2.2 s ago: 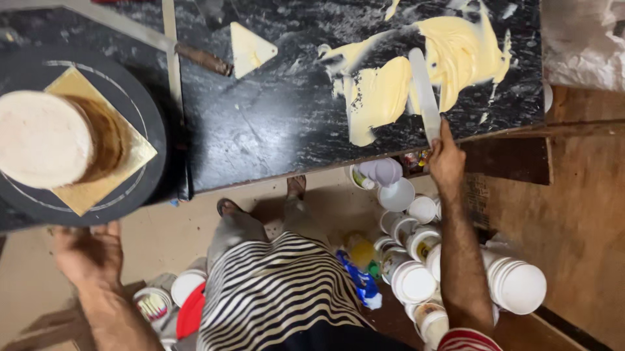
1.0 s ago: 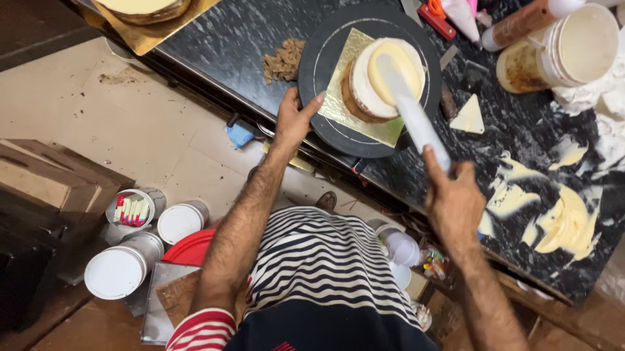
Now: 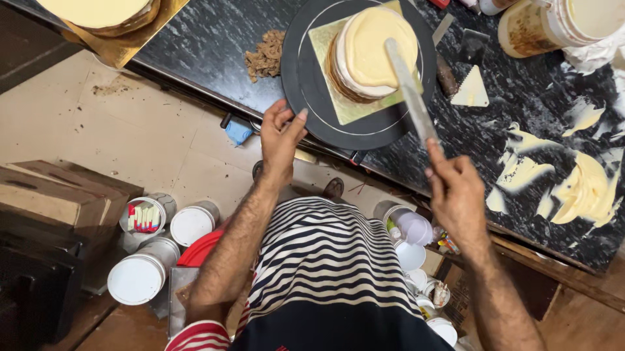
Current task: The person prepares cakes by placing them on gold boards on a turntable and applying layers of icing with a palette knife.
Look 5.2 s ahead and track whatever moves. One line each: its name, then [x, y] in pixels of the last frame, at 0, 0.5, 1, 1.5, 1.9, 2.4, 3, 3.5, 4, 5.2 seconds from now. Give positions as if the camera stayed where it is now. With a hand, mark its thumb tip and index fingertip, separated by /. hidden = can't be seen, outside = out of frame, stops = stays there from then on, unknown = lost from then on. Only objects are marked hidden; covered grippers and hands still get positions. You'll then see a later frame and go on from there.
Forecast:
blue-handled palette knife: [423, 122] [419, 127] [405, 134] [424, 128] [400, 130] [387, 131] [559, 214] [470, 190] [470, 231] [415, 106]
small round cake on gold board: [373, 57] [368, 59] [367, 64] [367, 67] [363, 61] [342, 68] [285, 84] [308, 91] [334, 89] [389, 93]
black round cake turntable: [357, 70] [362, 70] [355, 73] [350, 77] [358, 78] [333, 81] [296, 83] [320, 89] [345, 88] [366, 97]
left hand: [308, 119]/[292, 106] [335, 154]/[313, 132] [343, 158]/[330, 140] [294, 76]/[283, 74] [349, 192]/[344, 164] [318, 154]/[312, 145] [286, 148]/[264, 131] [306, 158]/[279, 140] [329, 156]/[291, 126] [359, 158]/[332, 137]
right hand: [426, 170]/[426, 142] [425, 177]/[422, 149] [408, 182]/[410, 153] [426, 174]/[430, 147] [406, 181]/[406, 152] [400, 188]/[408, 159] [547, 247]/[557, 230] [454, 221]/[472, 199] [464, 246]/[466, 229] [479, 108]/[436, 91]

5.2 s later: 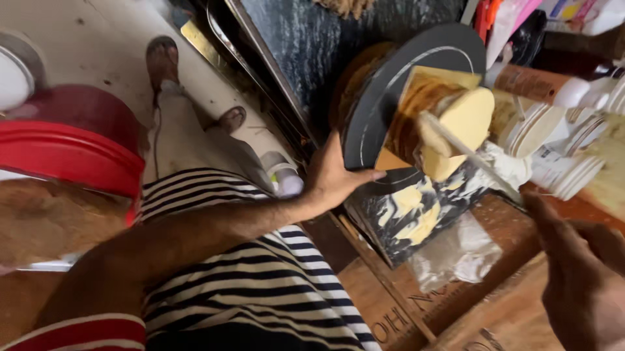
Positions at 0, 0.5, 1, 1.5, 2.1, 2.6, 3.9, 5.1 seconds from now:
blue-handled palette knife: [496, 178] [487, 167] [476, 193] [475, 288] [411, 233] [383, 232] [491, 209] [466, 270]
small round cake on gold board: [447, 127] [438, 129] [437, 120] [442, 134] [375, 65] [375, 65] [449, 169] [435, 171]
black round cake turntable: [415, 107] [413, 106] [418, 97] [427, 121] [366, 70] [366, 70] [425, 140] [420, 147]
left hand: [382, 172]/[358, 125] [376, 153]/[354, 131] [386, 117]/[366, 62] [382, 165]/[442, 75] [368, 243]/[383, 224] [359, 225]/[378, 213] [377, 197]/[365, 170] [404, 117]/[390, 86]
right hand: [561, 231]/[544, 194] [541, 202]/[501, 169] [514, 230]/[479, 192] [467, 308]/[478, 291] [396, 250]/[407, 242] [377, 251]/[387, 240] [542, 256]/[518, 223] [488, 303]/[474, 273]

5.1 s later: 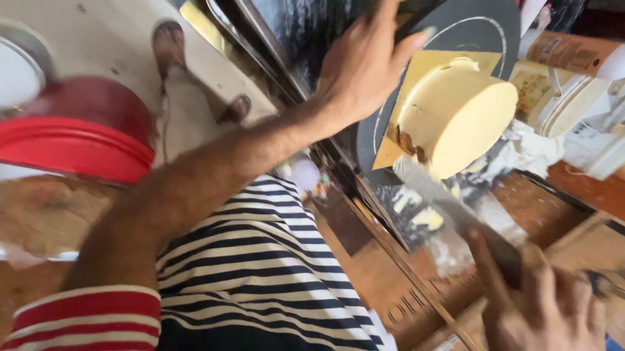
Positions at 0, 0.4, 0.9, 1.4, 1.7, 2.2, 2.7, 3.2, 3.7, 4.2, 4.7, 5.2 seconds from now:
blue-handled palette knife: [480, 234] [437, 222] [420, 195] [419, 198] [387, 212] [539, 220] [481, 199] [487, 166] [489, 162] [471, 253] [412, 222] [430, 216]
small round cake on gold board: [456, 117] [444, 86] [429, 50] [429, 50] [423, 80] [450, 130] [446, 139] [449, 131] [447, 143] [453, 134] [425, 74] [503, 151]
black round cake turntable: [439, 86] [425, 76] [415, 42] [415, 42] [403, 78] [427, 102] [430, 113] [435, 105] [431, 118] [432, 107] [404, 67] [484, 128]
left hand: [423, 41]/outside [371, 140]/[374, 94] [352, 127]/[352, 72] [359, 129]/[363, 77] [352, 120]/[343, 70] [371, 150]/[355, 114] [375, 146]/[361, 109] [379, 139]/[366, 97] [385, 134]/[371, 90] [438, 60]/[428, 35] [313, 67]/[301, 38] [361, 158]/[348, 100]
right hand: [502, 271]/[490, 238] [426, 243]/[436, 234] [400, 207]/[410, 200] [404, 221]/[414, 210] [389, 224]/[389, 211] [565, 269]/[566, 229] [535, 230]/[491, 192] [539, 226]/[502, 186] [507, 226]/[495, 189] [540, 320]/[557, 305] [391, 239]/[407, 229] [416, 233]/[428, 225]

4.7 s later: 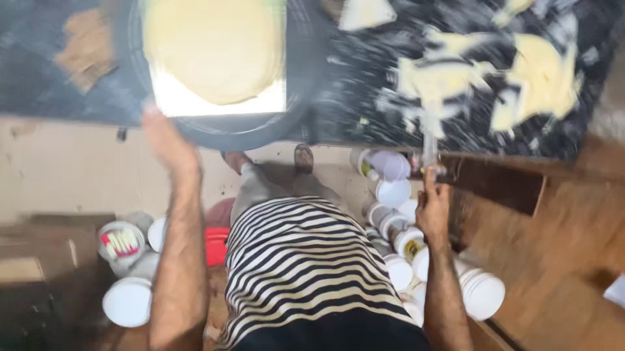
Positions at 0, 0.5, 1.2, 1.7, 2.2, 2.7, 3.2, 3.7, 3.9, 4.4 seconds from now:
blue-handled palette knife: [430, 154] [489, 129] [431, 137] [369, 149] [420, 140] [481, 113] [436, 163] outside [302, 25] outside
small round cake on gold board: [217, 47] [182, 47] [182, 47] [213, 24] [232, 36] [189, 25] [240, 52] [288, 40] [278, 45] [289, 50]
black round cake turntable: [217, 57] [193, 45] [193, 45] [222, 27] [242, 43] [204, 33] [240, 64] [276, 46] [271, 48] [286, 50]
left hand: [160, 117]/[154, 108] [126, 148]/[129, 121] [130, 120]/[143, 110] [164, 107]/[156, 99] [197, 119]/[153, 99] [202, 121]/[177, 101] [218, 121]/[204, 107] [245, 118]/[249, 110] [247, 120]/[250, 118] [270, 127]/[264, 123]
right hand: [420, 190]/[430, 166] [490, 161]/[496, 141] [429, 154]/[443, 135] [374, 166]/[377, 151] [389, 173]/[413, 148] [474, 154]/[483, 130] [438, 187]/[437, 168] [489, 4]/outside [352, 26]/[304, 15] outside

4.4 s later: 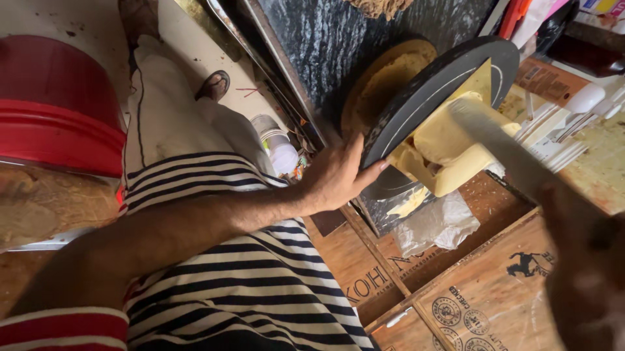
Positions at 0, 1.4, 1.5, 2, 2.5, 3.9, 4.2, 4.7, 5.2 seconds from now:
blue-handled palette knife: [532, 175] [556, 153] [539, 167] [546, 156] [511, 203] [406, 177] [507, 182] [484, 178] [503, 163]
small round cake on gold board: [459, 141] [468, 135] [477, 130] [462, 138] [473, 132] [561, 90] [554, 98] [575, 107] [582, 124]
black round cake turntable: [439, 115] [453, 105] [463, 100] [452, 110] [453, 109] [533, 77] [528, 91] [543, 97] [569, 139]
left hand: [381, 165]/[363, 139] [390, 166]/[372, 147] [397, 146]/[379, 128] [390, 167]/[374, 148] [391, 155]/[364, 126] [389, 85]/[372, 65] [409, 36]/[391, 20] [405, 59]/[383, 30] [438, 79]/[412, 24]
right hand: [562, 241]/[549, 199] [591, 234]/[562, 185] [579, 242]/[549, 195] [578, 237]/[548, 188] [556, 261]/[521, 214] [372, 201]/[398, 188] [461, 208]/[492, 199] [449, 209]/[479, 190] [495, 171]/[512, 155]

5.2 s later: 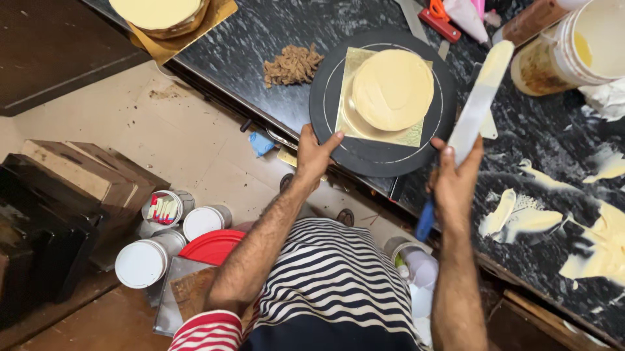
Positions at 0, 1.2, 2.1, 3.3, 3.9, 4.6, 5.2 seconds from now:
blue-handled palette knife: [463, 138] [434, 153] [425, 142] [449, 182] [444, 221] [468, 224] [528, 283]
small round cake on gold board: [391, 93] [365, 102] [352, 98] outside outside outside hidden
large round cake on gold board: [164, 14] [164, 14] [164, 14] [164, 14] [164, 14] [278, 106] [322, 101]
black round cake turntable: [383, 102] [396, 117] stops
left hand: [339, 131]/[325, 125] [308, 146]/[305, 135] [303, 138]/[299, 124] [221, 93]/[234, 98] [152, 68]/[161, 61] [230, 164]/[238, 155] [263, 138]/[260, 135]
right hand: [451, 147]/[475, 130] [413, 159]/[442, 146] [401, 152]/[432, 133] [423, 192]/[440, 189] [432, 213]/[418, 229] [455, 241]/[474, 227] [525, 297]/[534, 287]

